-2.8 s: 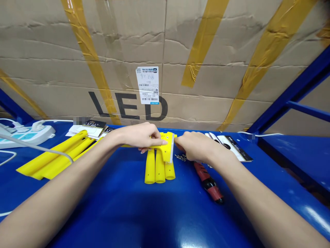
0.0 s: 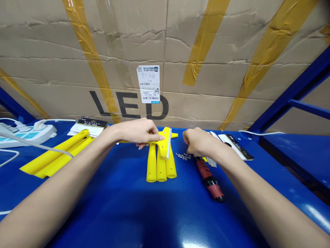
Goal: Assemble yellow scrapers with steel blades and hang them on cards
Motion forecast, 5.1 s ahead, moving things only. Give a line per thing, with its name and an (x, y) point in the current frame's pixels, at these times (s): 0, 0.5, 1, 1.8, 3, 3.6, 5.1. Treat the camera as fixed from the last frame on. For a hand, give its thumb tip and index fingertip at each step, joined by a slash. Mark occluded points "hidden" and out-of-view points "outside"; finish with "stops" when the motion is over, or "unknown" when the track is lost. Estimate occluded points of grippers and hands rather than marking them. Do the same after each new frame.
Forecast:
yellow scraper with steel blade: (156, 141) (157, 143) (157, 143) (148, 140) (151, 141) (150, 141) (153, 139)
left hand: (164, 139)/(148, 145) (166, 142)/(150, 147) (166, 141)/(152, 148) (160, 138)/(150, 143) (166, 137)/(152, 146) (171, 139)/(153, 145) (169, 136)/(155, 144)
right hand: (194, 150)/(187, 147) (193, 150)/(185, 146) (179, 139)/(184, 135) (179, 145)/(165, 139) (180, 144)/(184, 143) (182, 147)/(184, 147) (167, 144)/(170, 145)

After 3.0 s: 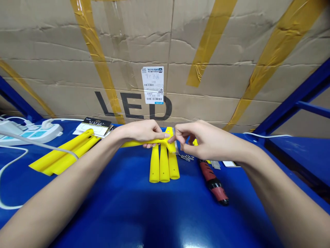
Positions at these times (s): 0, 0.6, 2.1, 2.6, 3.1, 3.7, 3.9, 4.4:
left hand: (169, 137)/(155, 146) (175, 139)/(157, 145) (173, 137)/(159, 144) (173, 137)/(159, 145) (174, 137)/(160, 143) (176, 139)/(161, 146) (175, 139)/(162, 147) (176, 142)/(167, 147)
right hand: (184, 145)/(188, 144) (186, 148)/(188, 148) (171, 145)/(174, 146) (171, 146)/(171, 146) (170, 145)/(171, 144) (170, 147)/(173, 149) (173, 146)/(173, 146) (176, 142)/(175, 139)

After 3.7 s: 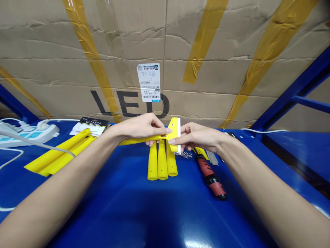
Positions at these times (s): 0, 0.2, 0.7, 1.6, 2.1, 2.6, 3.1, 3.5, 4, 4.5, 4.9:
yellow scraper with steel blade: (155, 138) (155, 138) (158, 141) (172, 133) (173, 133) (175, 133) (174, 134) (162, 135) (165, 143) (154, 146) (150, 144)
left hand: (172, 135)/(158, 143) (172, 136)/(159, 144) (173, 139)/(164, 145) (161, 136)/(186, 143) (168, 137)/(185, 142) (167, 137)/(186, 142) (171, 139)/(188, 144) (181, 132)/(185, 123) (178, 135)/(183, 126) (169, 136)/(172, 129) (167, 135)/(170, 127)
right hand: (167, 143)/(170, 146) (169, 143)/(170, 143) (173, 139)/(173, 137) (185, 136)/(187, 132) (184, 135)/(187, 133) (184, 131)/(188, 131) (184, 132)/(187, 133) (191, 126)/(199, 131) (200, 138)/(202, 138) (194, 144)/(188, 144) (198, 151)/(193, 151)

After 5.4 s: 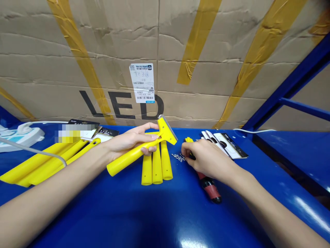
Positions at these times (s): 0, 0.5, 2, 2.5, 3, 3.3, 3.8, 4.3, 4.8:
yellow scraper with steel blade: (143, 148) (144, 152) (144, 151) (144, 152) (144, 152) (144, 152) (144, 154) (147, 163) (148, 165)
left hand: (160, 138)/(163, 131) (163, 144)/(164, 137) (162, 142)/(162, 136) (162, 144)/(163, 137) (163, 144)/(163, 137) (162, 145)/(162, 138) (163, 146)/(162, 139) (171, 153)/(169, 145) (172, 156)/(169, 148)
right hand: (190, 156)/(186, 158) (188, 156)/(187, 158) (189, 154)/(185, 154) (192, 153)/(188, 151) (192, 156)/(186, 154) (190, 157)/(186, 154) (186, 145)/(188, 146) (183, 146)/(185, 149) (177, 145)/(187, 139)

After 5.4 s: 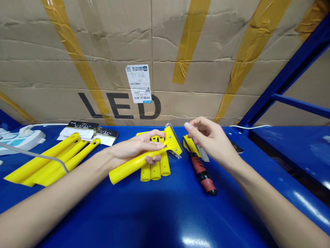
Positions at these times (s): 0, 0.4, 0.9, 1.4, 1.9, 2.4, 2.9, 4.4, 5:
yellow scraper with steel blade: (146, 157) (146, 155) (139, 154) (133, 160) (136, 157) (135, 158) stops
red and black screwdriver: (200, 168) (200, 171) (199, 141) (206, 140) (205, 143) (207, 143) (206, 143) (196, 142) (195, 140)
left hand: (168, 146)/(168, 139) (165, 143)/(165, 137) (157, 141)/(157, 132) (149, 142)/(149, 133) (153, 141)/(150, 134) (151, 141)/(150, 134) (152, 143)/(153, 136) (155, 141)/(149, 134) (155, 140)/(148, 132)
right hand: (184, 125)/(189, 132) (192, 166)/(204, 164) (195, 141)/(197, 140) (210, 140)/(210, 134) (210, 140)/(211, 138) (212, 140)/(214, 138) (211, 140)/(212, 138) (215, 130)/(216, 134) (213, 131)/(215, 137)

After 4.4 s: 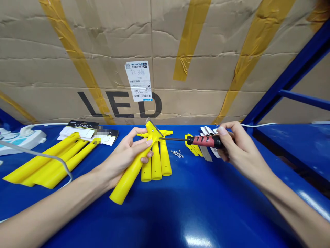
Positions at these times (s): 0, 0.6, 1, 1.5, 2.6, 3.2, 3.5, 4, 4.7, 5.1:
yellow scraper with steel blade: (138, 162) (136, 160) (135, 161) (135, 161) (135, 160) (135, 162) (135, 161) (135, 161) (132, 160) (132, 158)
red and black screwdriver: (199, 141) (198, 139) (197, 140) (198, 141) (196, 142) (198, 142) (197, 140) (197, 140) (197, 141) (205, 136)
left hand: (156, 140)/(149, 133) (155, 139)/(149, 131) (154, 138)/(147, 130) (154, 139)/(147, 131) (152, 139)/(147, 131) (153, 140)/(148, 132) (154, 140)/(148, 132) (153, 140)/(147, 132) (151, 140)/(145, 130) (149, 136)/(146, 127)
right hand: (218, 128)/(219, 132) (216, 129)/(218, 135) (214, 129)/(218, 136) (215, 130)/(218, 134) (210, 136)/(214, 134) (215, 129)/(219, 137) (215, 129)/(220, 136) (213, 134)/(215, 130) (203, 140)/(203, 137) (210, 134)/(211, 134)

